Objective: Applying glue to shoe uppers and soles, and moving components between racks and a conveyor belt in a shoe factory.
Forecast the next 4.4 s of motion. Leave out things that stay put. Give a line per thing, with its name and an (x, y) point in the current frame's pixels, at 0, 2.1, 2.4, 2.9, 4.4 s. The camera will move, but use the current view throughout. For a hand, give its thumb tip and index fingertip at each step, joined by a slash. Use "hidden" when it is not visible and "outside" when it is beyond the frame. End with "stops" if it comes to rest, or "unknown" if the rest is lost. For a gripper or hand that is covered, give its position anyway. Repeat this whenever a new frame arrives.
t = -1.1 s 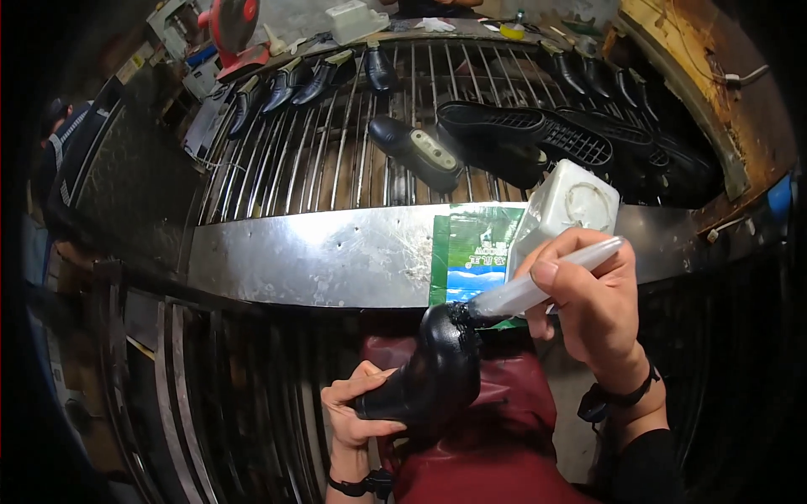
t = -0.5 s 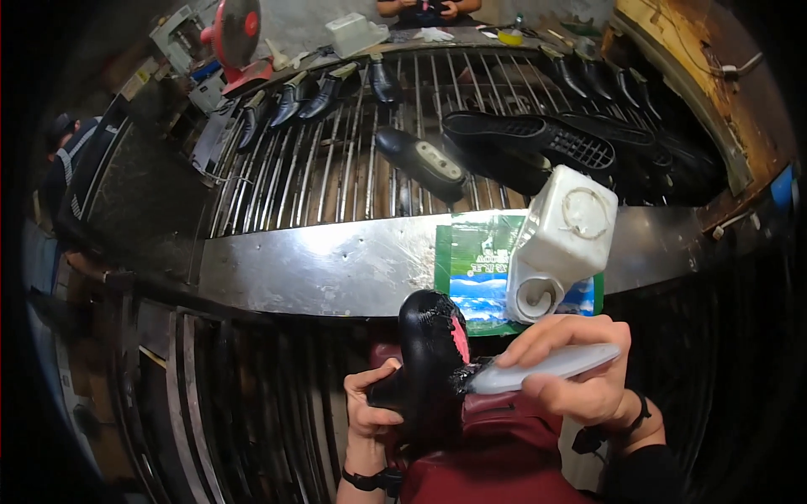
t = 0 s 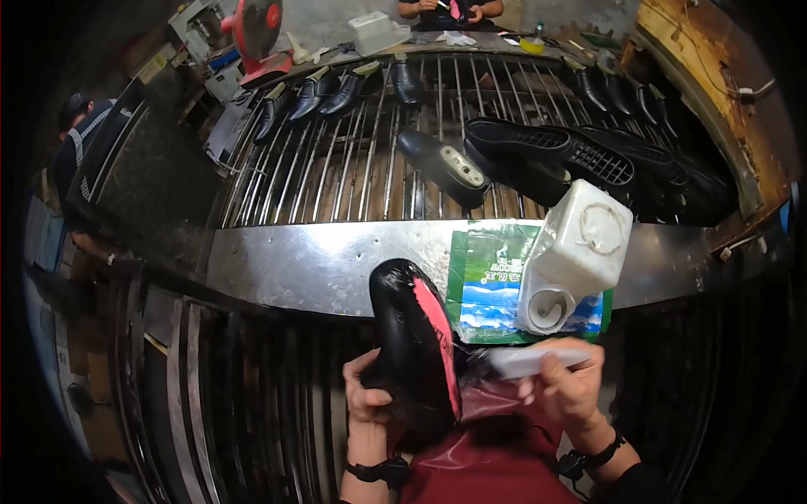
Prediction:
white-handled glue brush: (523, 362) (564, 321) (572, 317) (548, 330) (483, 319)
black shoe upper on last: (414, 346) (428, 173) stops
right hand: (548, 355)/(532, 353) (581, 310)/(567, 315) (574, 315)/(574, 310) (545, 328)/(549, 320) (479, 317)/(477, 319)

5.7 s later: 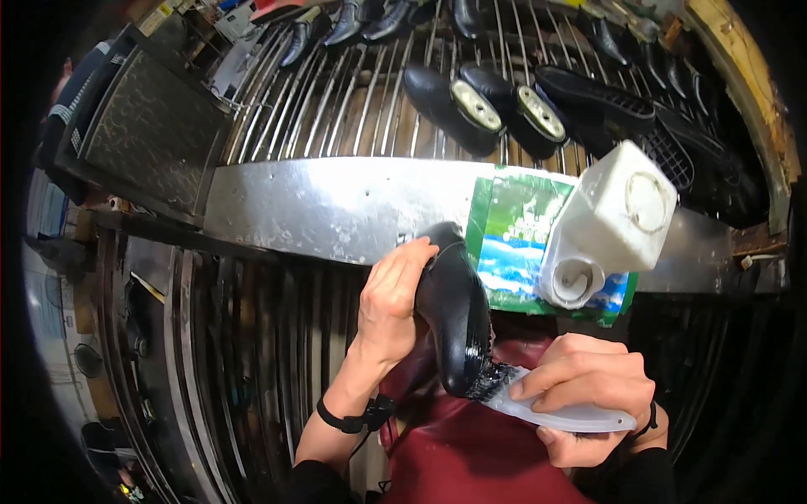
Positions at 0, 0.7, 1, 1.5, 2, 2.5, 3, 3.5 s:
white-handled glue brush: (552, 406) (587, 287) (585, 304) (591, 287) (517, 418) (536, 423) (577, 340) (605, 299)
black shoe upper on last: (451, 309) (433, 201) (463, 295) (483, 326) (471, 308) (455, 308) (457, 289) (407, 156)
left hand: (417, 280)/(430, 246) (422, 267)/(403, 202) (427, 346)/(422, 293) (435, 375)/(438, 317) (425, 329)/(445, 298) (415, 297)/(448, 290) (435, 304)/(453, 284) (387, 143)/(373, 144)
right hand: (539, 426)/(541, 407) (594, 285)/(591, 278) (581, 299)/(581, 295) (602, 278)/(590, 282) (504, 428)/(508, 414) (519, 433)/(528, 413) (567, 357)/(554, 331) (611, 305)/(610, 287)

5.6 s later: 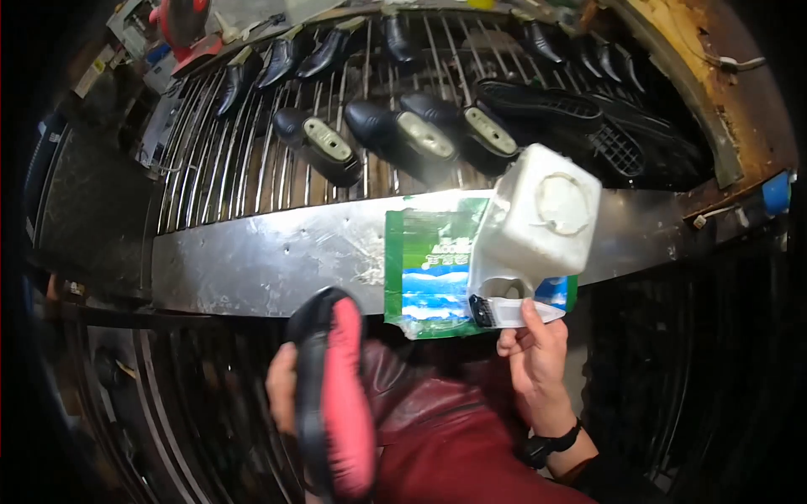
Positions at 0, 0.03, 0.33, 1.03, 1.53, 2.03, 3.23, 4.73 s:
white-handled glue brush: (514, 312) (513, 316) (429, 347) (432, 375) (458, 394) (461, 439) (519, 310) (483, 434)
black shoe upper on last: (333, 393) (349, 386) (364, 359) (365, 360) (371, 362) (378, 347) (381, 342) (373, 329)
left hand: (312, 384)/(295, 363) (321, 369)/(309, 350) (352, 363)/(348, 354) (353, 356)/(350, 345) (359, 350)/(346, 328) (357, 324)/(337, 288) (366, 388)/(346, 342) (327, 325)/(368, 312)
right hand: (530, 301)/(516, 306) (531, 303)/(516, 308) (433, 345)/(428, 338) (428, 380)/(426, 375) (452, 403)/(448, 392) (464, 448)/(447, 446) (513, 306)/(512, 304) (477, 446)/(470, 429)

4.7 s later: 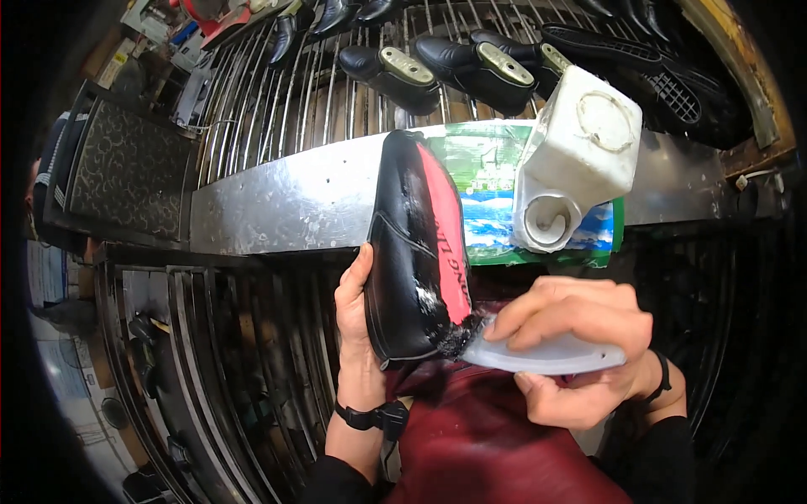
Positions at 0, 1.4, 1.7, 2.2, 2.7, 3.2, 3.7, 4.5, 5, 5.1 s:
white-handled glue brush: (536, 352) (488, 238) (551, 246) (656, 201) hidden hidden hidden hidden hidden hidden
black shoe upper on last: (414, 249) (385, 288) (342, 215) (330, 94) (370, 52) stops
left hand: (365, 247)/(409, 232) (330, 341)/(359, 278) (297, 242)/(306, 207) (340, 87)/(313, 98) (381, 94)/(353, 73) (552, 121)/(531, 91) (677, 232)/(668, 200) (609, 425)/(605, 412) (646, 382)/(648, 363) (660, 373)/(665, 344)
right hand: (527, 370)/(522, 340) (474, 252)/(464, 225) (561, 267)/(555, 232) (635, 201)/(656, 180) (680, 136)/(676, 89) (683, 106)/(675, 85) (708, 209)/(725, 196) (607, 417)/(605, 417) (614, 426)/(607, 423) (636, 410)/(626, 410)

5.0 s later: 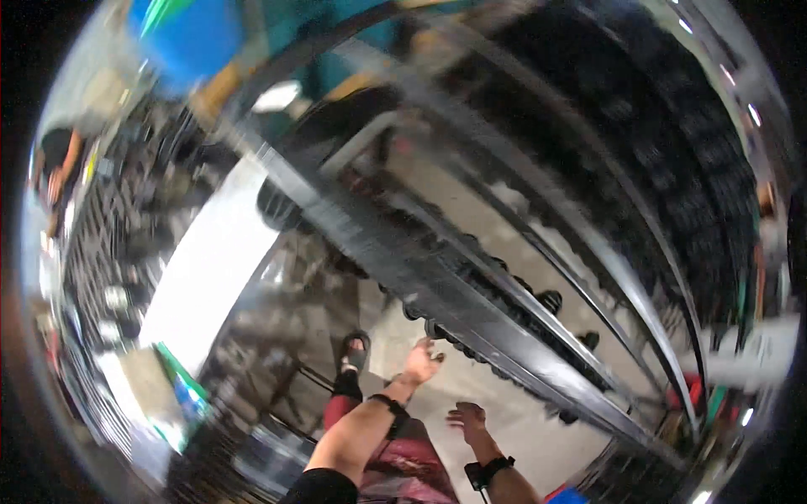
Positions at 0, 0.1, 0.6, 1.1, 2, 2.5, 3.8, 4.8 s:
black rubber sole: hidden hidden (471, 318) (374, 378) (325, 425) (321, 422) (151, 297) (106, 317)
black rubber sole: hidden hidden hidden (486, 329) (461, 333) (478, 363) (211, 248) (98, 284)
black rubber sole: hidden hidden hidden (388, 387) (350, 416) hidden (180, 299) (155, 330)
black rubber sole: hidden hidden hidden hidden hidden hidden (247, 273) (153, 265)
left hand: (441, 360)/(433, 338) (451, 341)/(426, 316) (474, 324)/(463, 305) (360, 414)/(352, 396) (323, 463)/(312, 439) (322, 460)/(310, 436) (205, 361)/(158, 329) (114, 313)/(126, 327)
right hand: (461, 405)/(455, 404) (472, 376)/(470, 376) (506, 341)/(497, 344) (494, 334)/(488, 345) (466, 327)/(475, 329) (480, 360)/(484, 355) (242, 302)/(274, 231) (126, 292)/(122, 250)

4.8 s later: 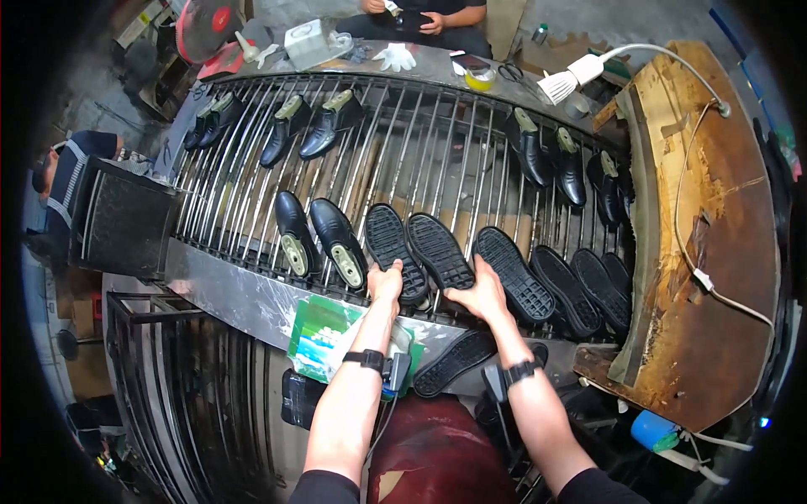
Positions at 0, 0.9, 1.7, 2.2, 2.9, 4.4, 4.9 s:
black rubber sole: (454, 363) (296, 235) (303, 222) (275, 246) hidden hidden hidden
black rubber sole: (520, 365) (518, 395) (340, 230) (322, 251) hidden hidden hidden
empty dark metal rack: (195, 391) (195, 391) (195, 391) (195, 391) (195, 391) (227, 447) (264, 480)
left hand: (401, 257)/(383, 259) (296, 260)/(283, 252) (301, 231)/(296, 236) (259, 295)/(254, 295) (249, 493)/(245, 493) outside outside
right hand: (451, 293)/(479, 258) (502, 435)/(520, 416) (339, 258)/(367, 223) (288, 440)/(269, 418) outside (175, 427)/(163, 422) (181, 480)/(179, 475)

